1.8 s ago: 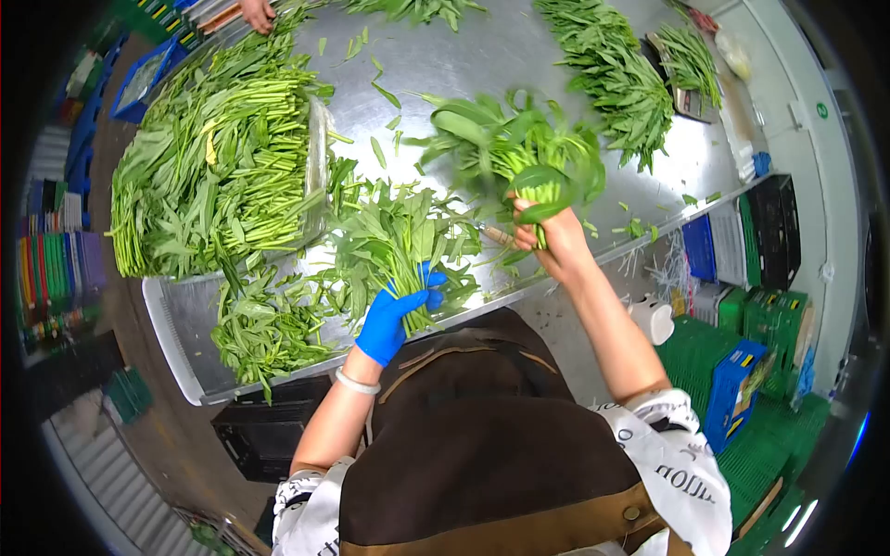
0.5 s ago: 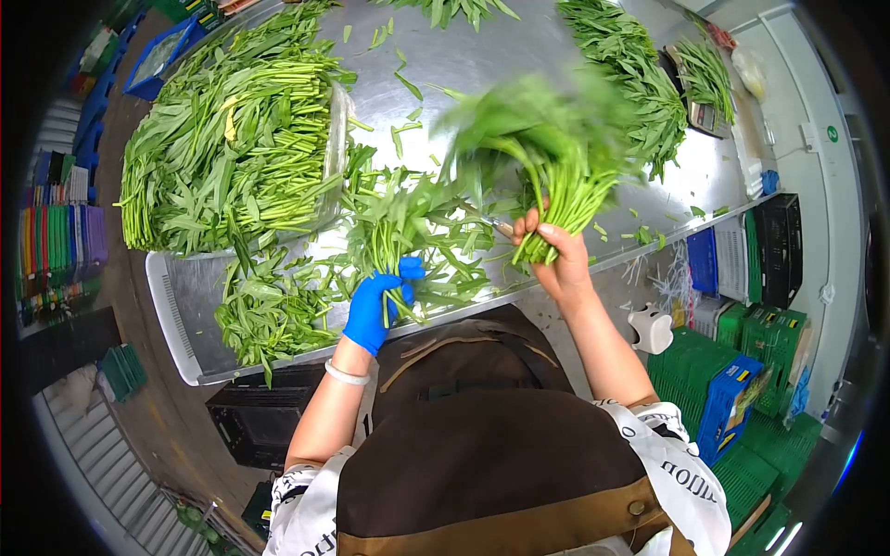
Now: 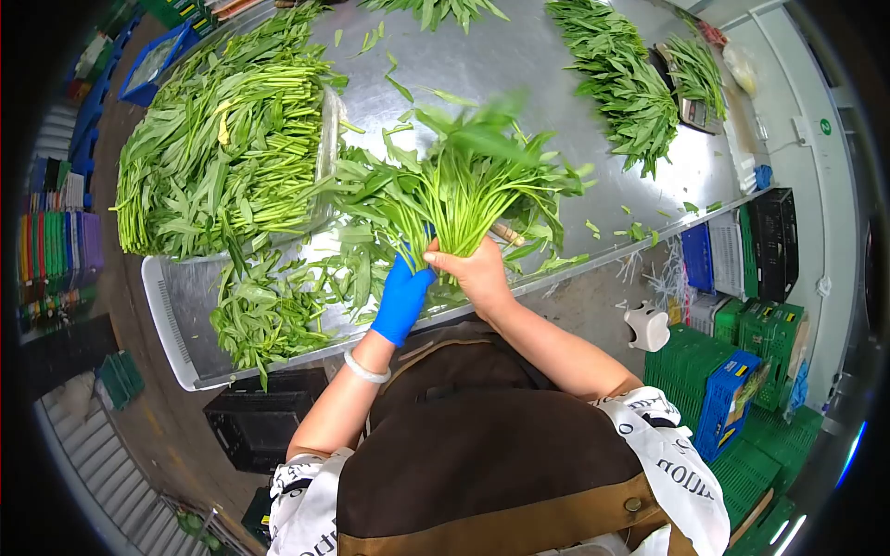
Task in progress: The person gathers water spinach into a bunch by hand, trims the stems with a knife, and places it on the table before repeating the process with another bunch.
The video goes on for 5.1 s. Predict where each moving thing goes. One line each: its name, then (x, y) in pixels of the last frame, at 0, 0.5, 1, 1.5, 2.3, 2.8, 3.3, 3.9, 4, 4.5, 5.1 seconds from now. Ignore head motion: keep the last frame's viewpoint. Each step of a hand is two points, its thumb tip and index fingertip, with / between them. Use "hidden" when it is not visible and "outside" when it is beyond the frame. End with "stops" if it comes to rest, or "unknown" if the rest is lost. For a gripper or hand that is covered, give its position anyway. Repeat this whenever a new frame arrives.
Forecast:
bunch of water spinach: (473, 188) (480, 202) (512, 179) (474, 204) (435, 234) (424, 229) (401, 263) (453, 236) (487, 212) (554, 207) (653, 145)
small handful of water spinach: (389, 206) (404, 234) (402, 221) (400, 231) (373, 240) hidden hidden hidden hidden hidden hidden
left hand: (431, 275)/(430, 237) (424, 258)/(429, 239) (429, 257)/(434, 231) (424, 256)/(440, 251) (426, 293)/(424, 273) (383, 282)/(395, 265) (334, 279)/(355, 255) (252, 226)/(263, 199) (361, 215)/(335, 173) (580, 207)/(589, 186) (631, 152)/(641, 120)
right hand: (430, 257)/(438, 245) (463, 269)/(462, 251) (478, 248)/(474, 240) (471, 261)/(464, 249) (423, 330)/(414, 289) (443, 350)/(426, 334) (452, 368)/(439, 346) (513, 305)/(500, 290) (526, 282)/(513, 268) (608, 230)/(605, 178) (712, 156)/(709, 126)

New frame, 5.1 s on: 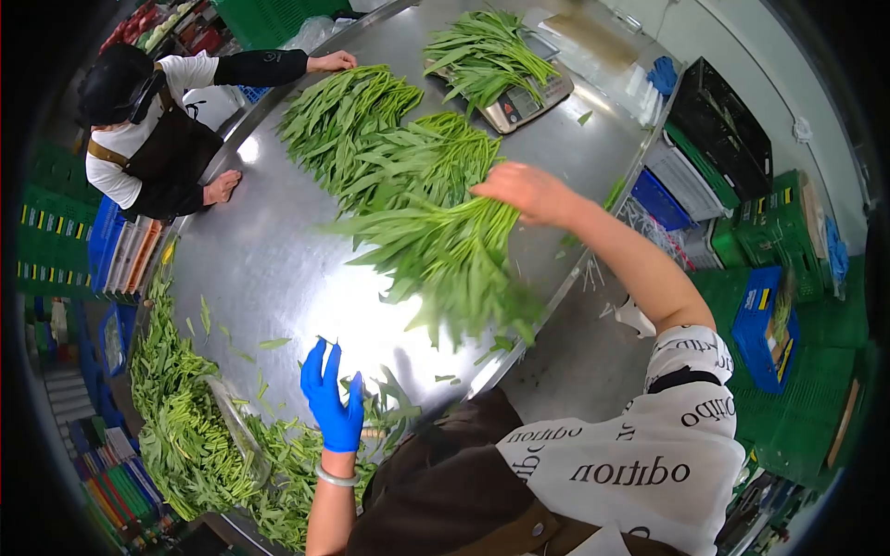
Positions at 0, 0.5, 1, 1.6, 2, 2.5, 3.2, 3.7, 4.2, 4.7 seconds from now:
bunch of water spinach: (448, 250) (492, 219) (495, 227) stops
curved knife with wooden handle: (363, 435) (363, 435) (363, 435) (344, 437) (372, 343) (392, 409) (358, 411) (372, 408) stops
pile of loose leaf scraps: (299, 459) (299, 459) (299, 459) (299, 459) (323, 466) (284, 520) (253, 545) stops
left hand: (358, 379)/(335, 349) (336, 438)/(331, 423) (335, 489)/(335, 479) (387, 473)/(388, 465) (375, 404)/(368, 380) (299, 520)/(281, 509) (211, 502)/(204, 498) (219, 532)/(199, 524) (235, 492)/(223, 475) (208, 499)/(197, 492)
right hand: (518, 209)/(473, 189) (550, 191)/(537, 167) (441, 355)/(428, 347) (340, 448)/(334, 439) (334, 384)/(340, 379) (366, 460)/(369, 449) (312, 465)/(304, 454) (258, 489)/(244, 480) (249, 505)/(230, 496) (234, 489)/(212, 474)

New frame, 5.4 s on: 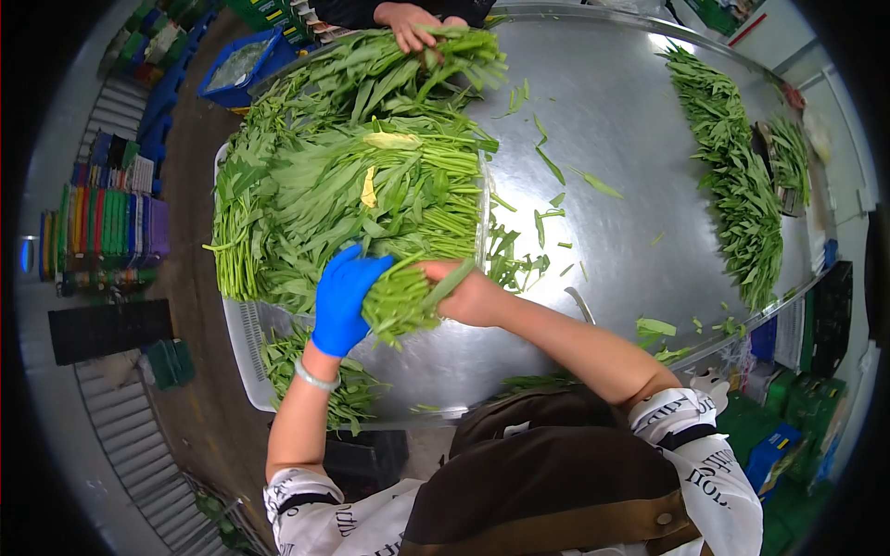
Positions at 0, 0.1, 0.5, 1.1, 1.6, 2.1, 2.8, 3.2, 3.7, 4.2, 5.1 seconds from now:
curved knife with wooden handle: (581, 306) (581, 306) (581, 306) (581, 306) (581, 306) (580, 308) (541, 368) (564, 357) (578, 351) (597, 341) (597, 341)
bunch of water spinach: (373, 289) (352, 310) (256, 364) (433, 398) (416, 425) (484, 404) (512, 431) (488, 439) (593, 412) (560, 404) (543, 375)
yellow leaf: hidden hidden (228, 369) (426, 343) (561, 312) (559, 294) stops
left hand: (387, 298)/(388, 259) (361, 318)/(356, 283) (174, 415)/(134, 373) (398, 390)/(349, 306) (417, 411)/(403, 361) (496, 392)/(500, 348) (535, 408)/(546, 390) (499, 418)/(499, 385) (552, 421)/(533, 382) (533, 379)/(524, 342) (449, 372)/(468, 325)
right hand: (431, 304)/(402, 273) (444, 306)/(404, 271) (440, 321)/(417, 296) (455, 406)/(457, 383) (570, 308)/(574, 290) (594, 343)/(597, 324) (567, 390)/(564, 381) (583, 376)/(582, 363) (611, 318)/(587, 293) (574, 458)/(548, 401) (584, 418)/(575, 364)

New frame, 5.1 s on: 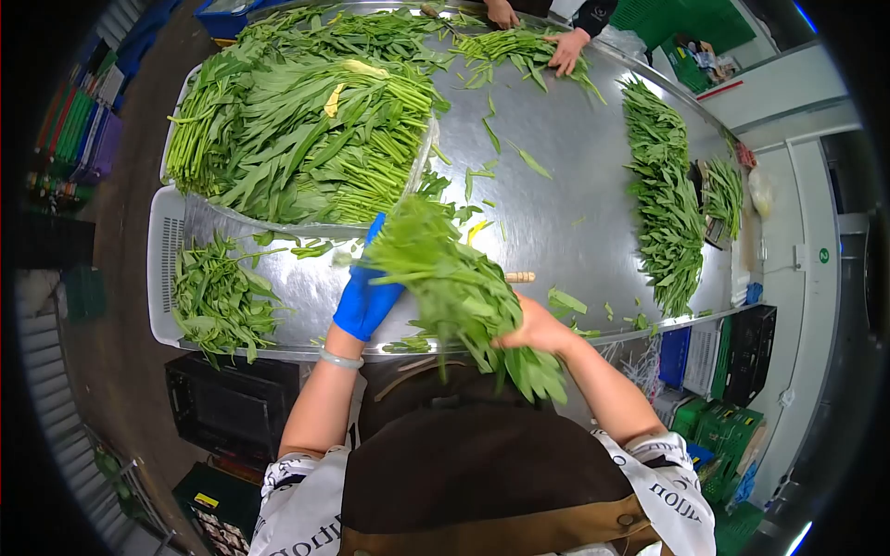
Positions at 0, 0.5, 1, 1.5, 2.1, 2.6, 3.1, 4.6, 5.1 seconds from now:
bunch of water spinach: (456, 285) (491, 295) (504, 311) (510, 335) (504, 354) (495, 348) (498, 317) (501, 307) (511, 303)
small handful of loose leaves: hidden hidden hidden hidden (420, 293) (354, 240) (328, 242) (363, 264) (332, 250)
left hand: (365, 259)/(390, 229) (354, 255)/(359, 244) (369, 263)/(372, 248) (382, 253)/(384, 239) (431, 287)/(444, 280) (355, 238)/(380, 242) (348, 243)/(353, 232) (369, 254)/(379, 252) (336, 244)/(349, 236)
right hand: (494, 343)/(488, 287) (550, 335)/(545, 284) (555, 353)/(562, 304) (575, 365)/(560, 328) (560, 366)/(534, 361) (556, 365)/(548, 333) (538, 369)/(549, 315) (536, 362)/(537, 311) (530, 357)/(531, 317)

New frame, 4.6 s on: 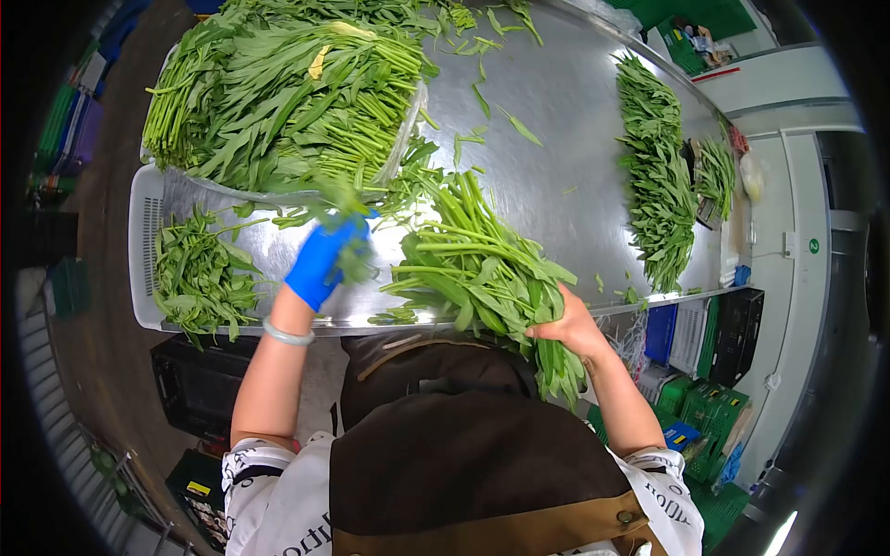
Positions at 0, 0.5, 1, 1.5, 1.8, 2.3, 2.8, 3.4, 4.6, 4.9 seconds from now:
bunch of water spinach: (494, 275) (504, 271) (491, 261) (498, 267) (495, 272) (507, 272) (503, 274) (497, 272) (516, 263) (521, 256)
small handful of loose leaves: (348, 229) (314, 217) (452, 304) (342, 219) (445, 269) (437, 251) (391, 201) (408, 203) (332, 216) (400, 231)
left hand: (354, 219)/(364, 217) (319, 210)/(332, 201) (461, 282)/(462, 250) (375, 226)/(373, 212) (473, 270)/(464, 261) (464, 274)/(454, 256) (394, 199)/(392, 203) (404, 211)/(398, 209) (338, 193)/(348, 185) (431, 245)/(438, 239)
right hand: (531, 333)/(531, 280) (524, 328)/(524, 286) (511, 318)/(522, 275) (517, 326)/(523, 285) (506, 330)/(516, 287) (524, 337)/(518, 300) (524, 340)/(514, 300) (524, 340)/(514, 294) (547, 326)/(525, 295) (549, 305)/(522, 293)

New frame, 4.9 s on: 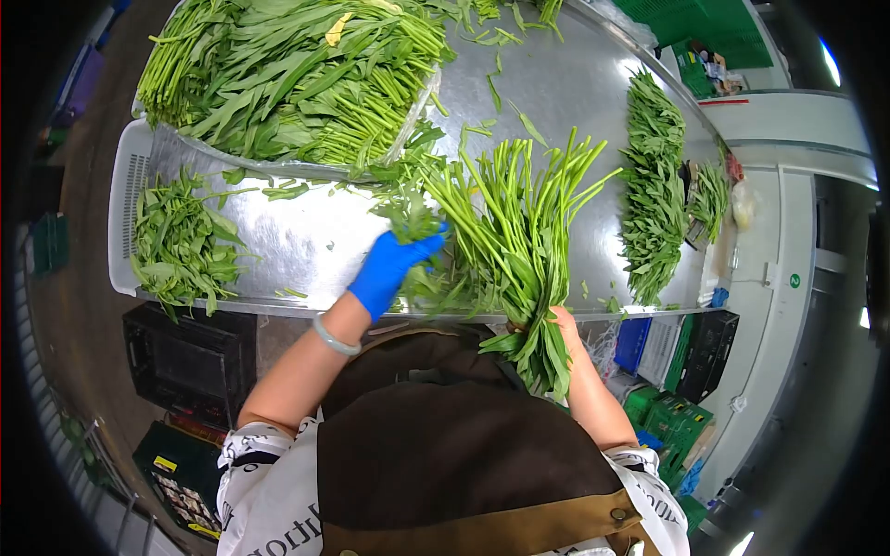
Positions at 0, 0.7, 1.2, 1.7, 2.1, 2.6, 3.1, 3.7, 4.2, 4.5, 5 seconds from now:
bunch of water spinach: (521, 257) (487, 282) (488, 285) (478, 280) (486, 291) (480, 289) (481, 289) (475, 297) (482, 295) (466, 317) (469, 315)
small handful of loose leaves: (414, 222) (408, 198) (410, 217) (366, 183) (295, 235) stops
left hand: (438, 238)/(444, 232) (416, 220)/(435, 213) (421, 263)/(436, 234) (380, 199)/(392, 196) (311, 203)/(312, 192) (393, 276)/(414, 262) (419, 263)/(424, 255) (388, 225)/(397, 188) (395, 199)/(392, 187) (389, 213)/(400, 197) (333, 196)/(348, 197)
right hand: (544, 310)/(516, 294) (538, 362)/(509, 304) (545, 354)/(514, 303) (533, 365)/(499, 303) (539, 372)/(504, 315) (526, 364)/(499, 296) (521, 366)/(496, 300) (528, 371)/(499, 310) (528, 367)/(501, 311) (524, 366)/(510, 314) (537, 350)/(520, 304)

